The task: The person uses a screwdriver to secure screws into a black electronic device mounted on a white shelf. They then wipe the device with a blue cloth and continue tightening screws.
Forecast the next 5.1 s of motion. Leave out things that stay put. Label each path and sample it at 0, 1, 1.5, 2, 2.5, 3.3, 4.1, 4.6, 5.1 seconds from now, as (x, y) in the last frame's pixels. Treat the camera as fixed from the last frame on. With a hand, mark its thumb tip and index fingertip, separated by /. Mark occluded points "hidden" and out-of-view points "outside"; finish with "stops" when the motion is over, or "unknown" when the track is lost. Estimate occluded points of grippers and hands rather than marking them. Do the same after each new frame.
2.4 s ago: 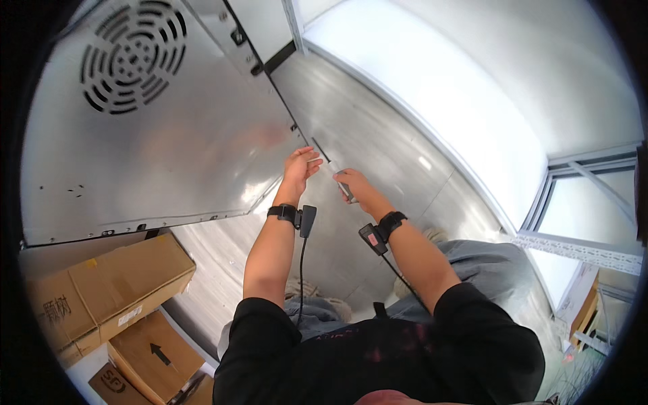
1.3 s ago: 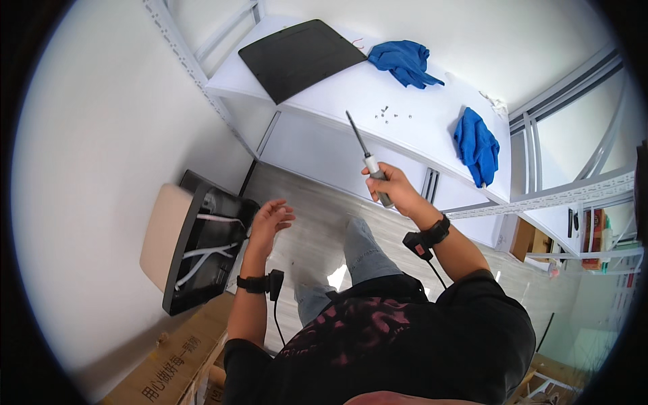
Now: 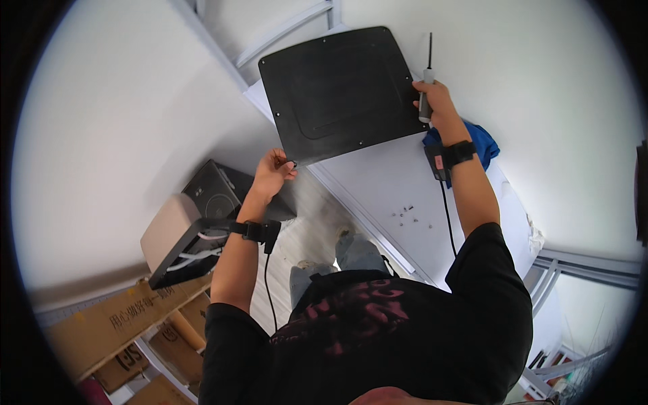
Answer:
grey-handled screwdriver: (428, 78) (266, 219) (252, 212) (254, 207) (254, 208) (242, 206) (240, 207) (266, 203) (264, 226)
black plastic cover panel: (342, 93) (199, 267) (204, 261) (209, 254) (200, 255) (202, 250) (210, 242) (216, 229) (225, 227)
left hand: (292, 163)/(289, 158) (189, 284)/(190, 284) (191, 274)/(190, 274) (192, 273)/(189, 273) (178, 277)/(152, 271) (173, 270)/(153, 269) (183, 260)/(165, 254) (182, 257)/(166, 251) (185, 262)/(167, 255)
right hand: (413, 82)/(416, 85) (258, 231)/(259, 218) (241, 219)/(245, 211) (243, 215)/(246, 206) (241, 212)/(247, 207) (225, 214)/(233, 193) (222, 218)/(224, 197) (251, 208)/(254, 188) (255, 221)/(260, 211)

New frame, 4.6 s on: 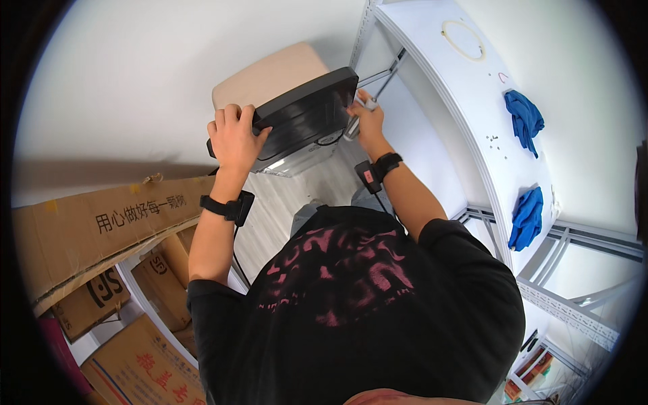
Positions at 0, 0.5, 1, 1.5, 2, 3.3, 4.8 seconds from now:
grey-handled screwdriver: (369, 106) (342, 141) (374, 141) (428, 137) (499, 175) (506, 165) (487, 159)
black plastic cover panel: (302, 122) (303, 129) (300, 122) (322, 121) (296, 127) stops
left hand: (264, 129)/(252, 109) (264, 137)/(253, 114) (266, 134)/(252, 110) (327, 117)/(320, 91) (468, 136)/(470, 129) (478, 138)/(483, 132) (444, 122)/(448, 120)
right hand: (353, 107)/(358, 92) (336, 132)/(340, 126) (367, 134)/(367, 135) (424, 151)/(422, 138) (497, 192)/(500, 178) (508, 185)/(508, 172) (500, 178)/(497, 164)

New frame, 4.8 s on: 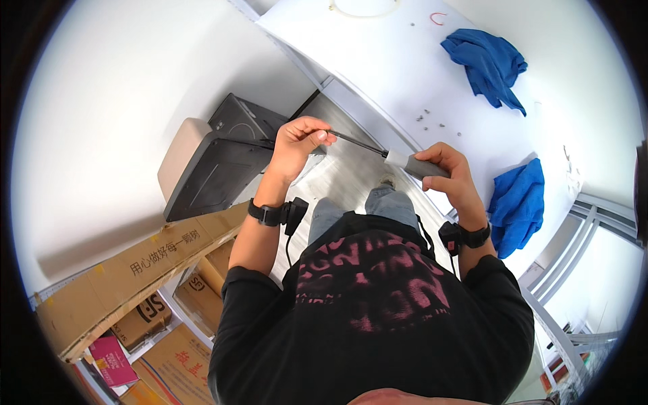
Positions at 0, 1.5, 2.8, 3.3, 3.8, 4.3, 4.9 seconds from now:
grey-handled screwdriver: (396, 159) (227, 207) (210, 213) (214, 212) (216, 209) (210, 213) (279, 208)
small metal screw: (328, 131) (193, 182) (182, 192) (186, 190) (188, 187) (183, 194) hidden
left hand: (322, 132)/(327, 127) (196, 182)/(186, 168) (196, 177)/(187, 167) (197, 179)/(189, 168) (197, 180)/(188, 168) (197, 178)/(189, 167) (198, 175)/(188, 163)
right hand: (425, 181)/(419, 160) (241, 225)/(243, 213) (225, 231)/(235, 223) (229, 232)/(244, 220) (234, 230)/(246, 215) (225, 233)/(235, 221) (300, 232)/(303, 222)

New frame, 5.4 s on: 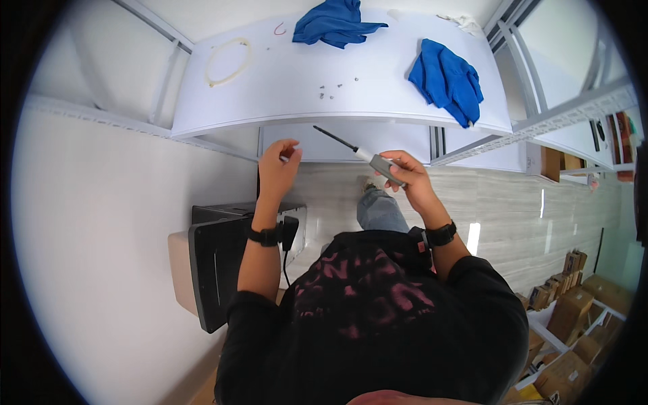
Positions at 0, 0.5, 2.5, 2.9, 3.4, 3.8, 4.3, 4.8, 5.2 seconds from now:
grey-handled screwdriver: (363, 155) (385, 100) (277, 226) (257, 229) (241, 233) (229, 233) (235, 227) (232, 229) (229, 231)
small metal screw: hidden hidden (223, 244) (209, 227) (199, 231) (196, 234) (200, 230) (197, 232) (196, 234)
left hand: (298, 150)/(295, 143) (317, 97)/(316, 91) (229, 249)/(217, 235) (203, 231)/(193, 219) (202, 228)/(196, 218) stops
right hand: (391, 167)/(382, 157) (408, 107)/(402, 102) (297, 219)/(290, 215) (278, 229)/(273, 222) (261, 239)/(256, 229) (258, 238)/(252, 225) (262, 231)/(268, 206) (257, 231)/(263, 204) (256, 234)/(258, 210)

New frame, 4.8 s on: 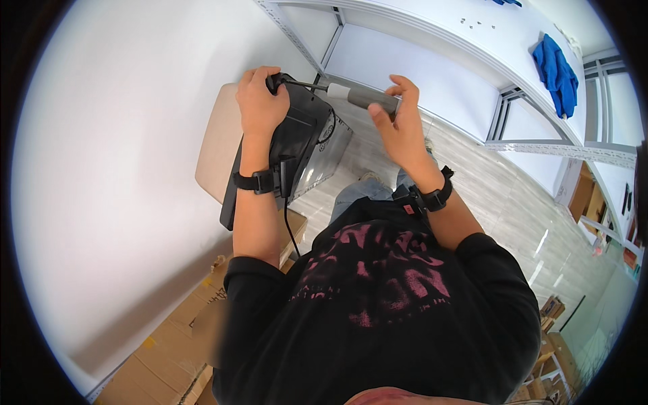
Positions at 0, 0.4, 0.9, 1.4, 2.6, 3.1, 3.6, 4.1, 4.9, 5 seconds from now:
grey-handled screwdriver: (337, 91) (336, 91) (338, 92) (423, 76) (510, 64) (503, 56) (447, 50) (417, 67) (374, 120) (367, 126)
small metal screw: hidden hidden hidden hidden (467, 26) (459, 13) (385, 22) (353, 70) (327, 99) (322, 107)
left hand: (278, 85)/(277, 71) (279, 84)/(276, 71) (281, 86)/(278, 71) (294, 69)/(289, 54) (466, 27)/(463, 21) (456, 7)/(458, 6) (376, 19)/(384, 19) (347, 67)/(353, 67) (305, 94)/(305, 87) (297, 97)/(296, 94)
right hand: (373, 104)/(394, 77) (373, 107)/(390, 80) (377, 113)/(384, 97) (460, 92)/(459, 91) (527, 90)/(522, 77) (524, 83)/(516, 68) (481, 67)/(466, 55) (449, 74)/(438, 64) (395, 130)/(391, 123) (386, 135)/(384, 128)

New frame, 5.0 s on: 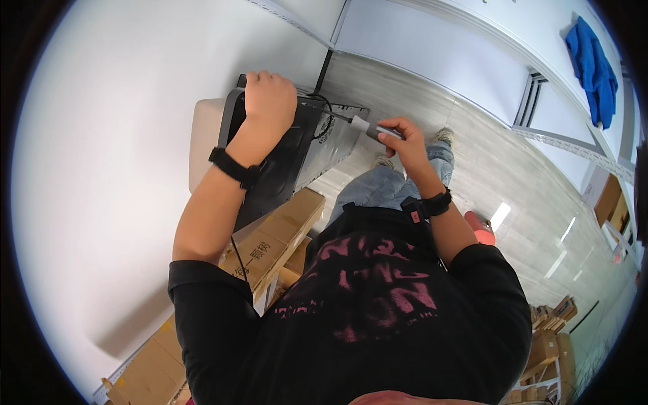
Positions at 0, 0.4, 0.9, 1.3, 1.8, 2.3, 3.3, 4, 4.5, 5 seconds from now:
grey-handled screwdriver: (359, 124) (345, 123) (336, 117) (338, 112) (340, 113) (339, 113) (340, 113) (410, 109) (528, 75) (543, 48)
left hand: (277, 99)/(277, 95) (276, 89)/(275, 88) (278, 88)/(276, 88) (289, 95)/(285, 94) (290, 94)/(286, 91) (290, 93)/(287, 92) (290, 91)/(286, 91) (318, 83)/(310, 78) (461, 1)/outside outside
right hand: (381, 134)/(380, 125) (364, 136)/(365, 127) (361, 137)/(363, 120) (365, 129)/(371, 114) (370, 127)/(382, 110) (370, 124)/(382, 109) (367, 126)/(374, 116) (442, 124)/(433, 117) (543, 108)/(531, 92) (561, 77)/(549, 64)

